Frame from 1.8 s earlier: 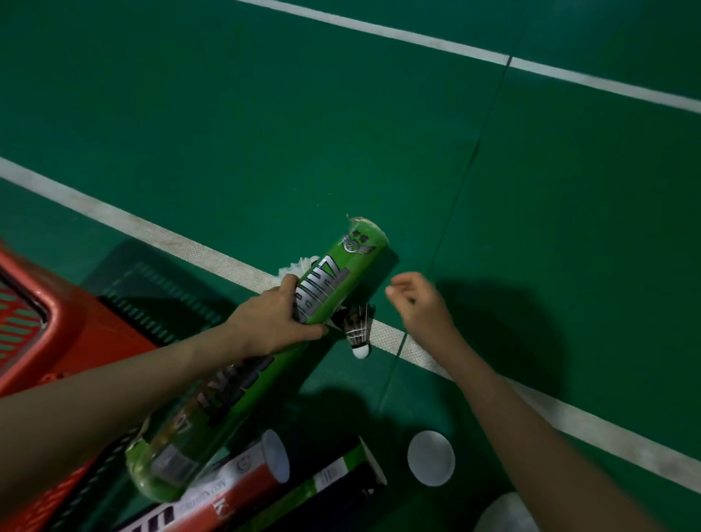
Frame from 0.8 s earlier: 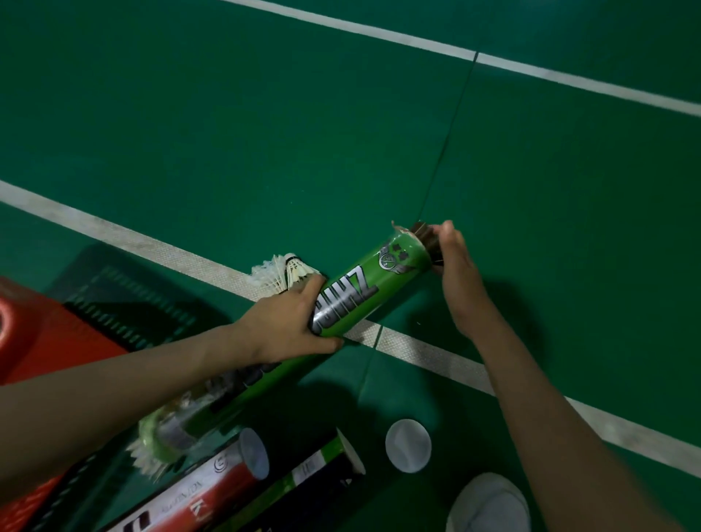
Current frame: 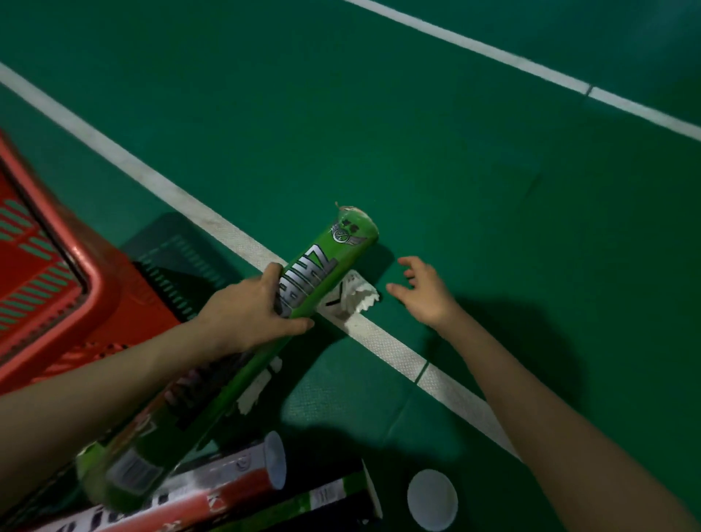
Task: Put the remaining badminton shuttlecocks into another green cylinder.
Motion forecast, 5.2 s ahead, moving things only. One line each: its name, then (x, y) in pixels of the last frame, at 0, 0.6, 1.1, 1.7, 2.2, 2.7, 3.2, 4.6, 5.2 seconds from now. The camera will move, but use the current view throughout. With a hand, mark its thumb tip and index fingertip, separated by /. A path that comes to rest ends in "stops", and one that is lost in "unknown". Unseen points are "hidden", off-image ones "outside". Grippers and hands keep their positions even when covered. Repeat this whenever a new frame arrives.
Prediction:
green ZHIBO shuttlecock tube: (241, 351) (249, 400) (251, 468) (245, 484) (227, 493) (228, 481) outside outside (148, 517)
white shuttlecock: (354, 294) (355, 303) (371, 323) hidden hidden hidden hidden hidden hidden
white shuttlecock: (327, 283) (327, 283) (327, 283) (327, 283) (354, 273) (318, 292) (287, 334) hidden hidden
white shuttlecock: (257, 386) (257, 386) (257, 386) (257, 386) (257, 386) (257, 386) (257, 386) (266, 382) (308, 305)
left hand: (318, 319)/(280, 274) (313, 362)/(278, 318) (323, 422)/(293, 348) (312, 424)/(273, 360) (301, 426)/(264, 370) (294, 423)/(255, 352) (262, 474)/(229, 413) (241, 522)/(231, 423) (245, 472)/(214, 396)
right hand: (384, 284)/(395, 259) (353, 312)/(358, 299) (397, 280)/(378, 276) (344, 252)/(335, 250) (364, 255)/(368, 263) (325, 284)/(323, 287) (294, 309)/(273, 322) (284, 385)/(266, 367) (308, 305)/(306, 308)

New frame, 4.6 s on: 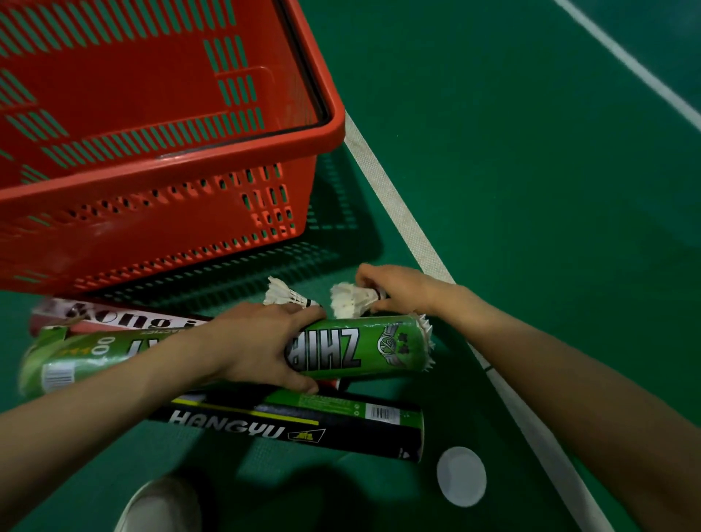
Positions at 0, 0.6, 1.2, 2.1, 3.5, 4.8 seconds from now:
green ZHIBO shuttlecock tube: (228, 353) (250, 342) (256, 339) (223, 351) (260, 326) (353, 290)
white shuttlecock: (355, 299) (445, 246) (442, 274) hidden hidden hidden
white shuttlecock: (287, 295) (287, 295) (287, 295) (287, 295) (466, 241) hidden
left hand: (322, 390)/(333, 310) (344, 350)/(329, 281) (346, 347)/(338, 271) (332, 369)/(335, 291) (353, 341)/(343, 261) (449, 313)/(443, 250)
right hand: (369, 311)/(360, 288) (448, 245)/(438, 249) (460, 238)/(416, 237) (364, 255)/(351, 251) (478, 240)/(473, 242) (510, 264)/(522, 253)

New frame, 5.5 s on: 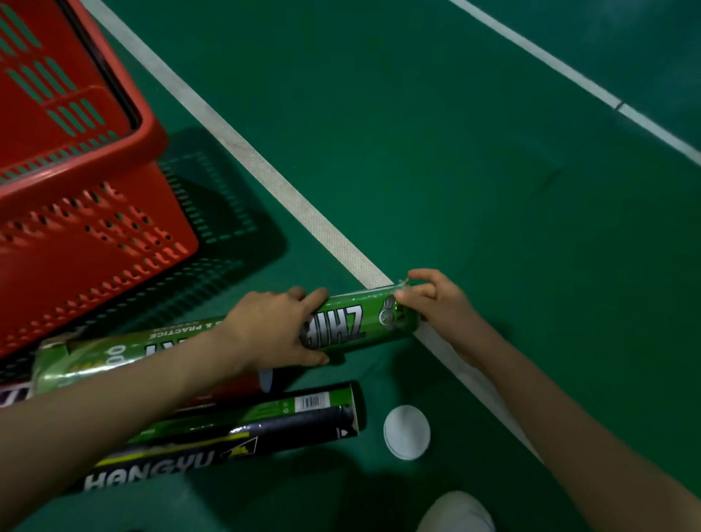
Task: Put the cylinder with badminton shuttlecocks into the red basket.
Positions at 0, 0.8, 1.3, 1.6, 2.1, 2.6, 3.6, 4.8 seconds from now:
green ZHIBO shuttlecock tube: (228, 342) (224, 323) (225, 299) (235, 285) (218, 285) (205, 305) (55, 391) (84, 370)
white round tube lid: (406, 432) (410, 393) (417, 234) (396, 215) (387, 223) hidden hidden hidden
red and white shuttlecock tube: (208, 395) (208, 395) (208, 395) (208, 395) (208, 395) (208, 395) (208, 395) (208, 332)
left hand: (335, 349)/(331, 281) (318, 353)/(330, 286) (316, 305)/(302, 238) (320, 286)/(304, 220) (316, 285)/(298, 219) (309, 294)/(294, 226) (216, 358)/(195, 272) (190, 342)/(152, 280)
right hand: (395, 289)/(401, 272) (409, 383)/(417, 370) (424, 237)/(411, 220) (385, 203)/(367, 200) (384, 186)/(348, 193) (359, 214)/(334, 218) (252, 265)/(244, 251) (290, 318)/(268, 272)

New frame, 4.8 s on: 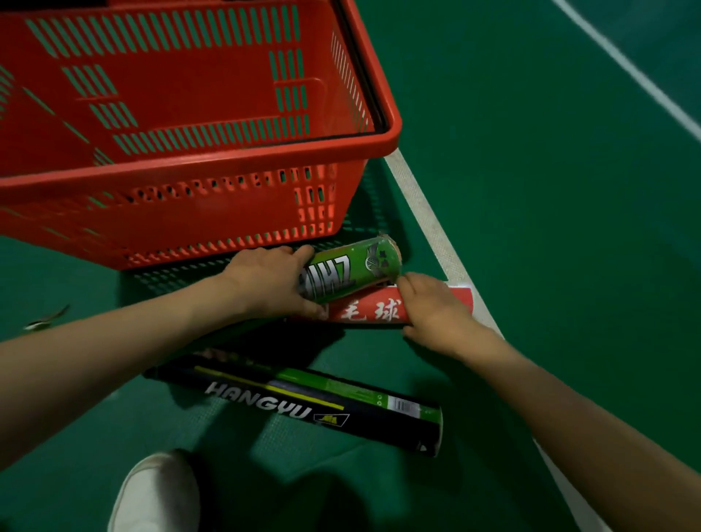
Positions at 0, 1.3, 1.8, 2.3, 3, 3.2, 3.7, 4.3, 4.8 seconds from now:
green ZHIBO shuttlecock tube: (246, 298) (306, 194) (219, 8) (195, 90) (207, 160) (199, 155) (209, 148) stops
red and white shuttlecock tube: (334, 307) (398, 220) (367, 87) (285, 95) (226, 132) (213, 150) (217, 188) (240, 170) (240, 170)
left hand: (331, 311)/(313, 248) (487, 139)/(432, 67) outside (276, 52)/outside (247, 140)/(263, 109) (226, 124)/(238, 125) (178, 199)/(194, 169) (249, 166)/(250, 150) (272, 413)/(295, 342)
right hand: (401, 324)/(396, 277) (509, 224)/(499, 141) (486, 98)/outside (361, 89)/(331, 3) (287, 116)/(262, 56) (268, 135)/(243, 83) (265, 196)/(256, 154) (325, 95)/(335, 85) (319, 426)/(336, 363)

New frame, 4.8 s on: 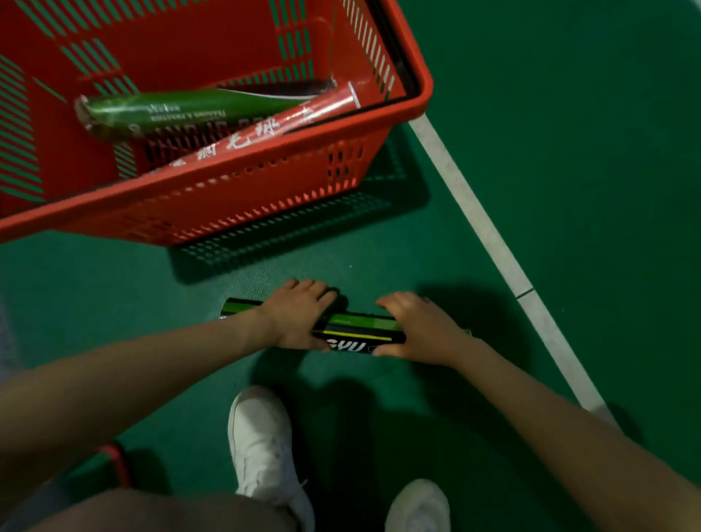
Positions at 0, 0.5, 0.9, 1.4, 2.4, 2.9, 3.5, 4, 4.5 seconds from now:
black HANGYU shuttlecock tube: (345, 330) (387, 262) (555, 282) (576, 481) (568, 409) (616, 323) outside (175, 9) (176, 77)
left hand: (333, 345)/(338, 288) (376, 288)/(369, 240) (553, 310)/(538, 253) (566, 504)/(569, 439) (576, 441)/(552, 389) (643, 361)/(599, 316) outside (200, 21)/outside (185, 92)/(176, 23)
right hand: (373, 351)/(376, 300) (429, 279)/(416, 226) (608, 312)/(631, 264) (612, 526)/(647, 513) (596, 487)/(667, 524) outside outside outside (320, 46)/outside

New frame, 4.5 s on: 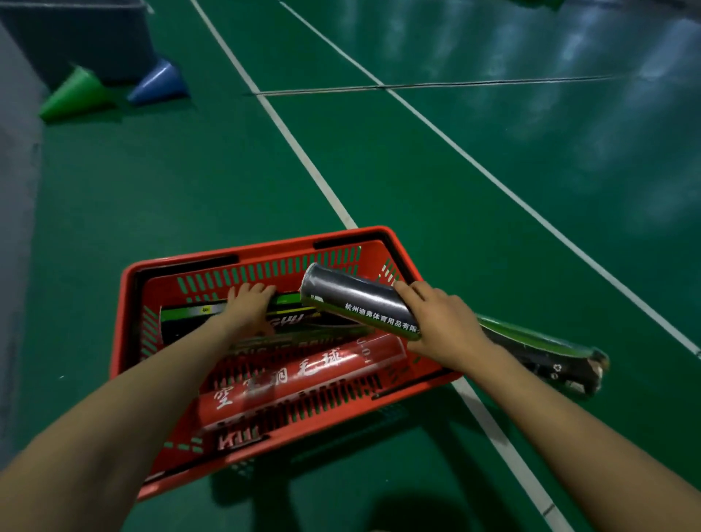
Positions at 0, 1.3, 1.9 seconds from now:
green and dark gray shuttlecock tube: (451, 327) (290, 346) (289, 361)
left hand: (274, 332)/(275, 285) (238, 385)/(237, 341) (237, 383)/(248, 343)
right hand: (401, 338)/(392, 274) (367, 355)/(340, 315) (362, 362)/(346, 339)

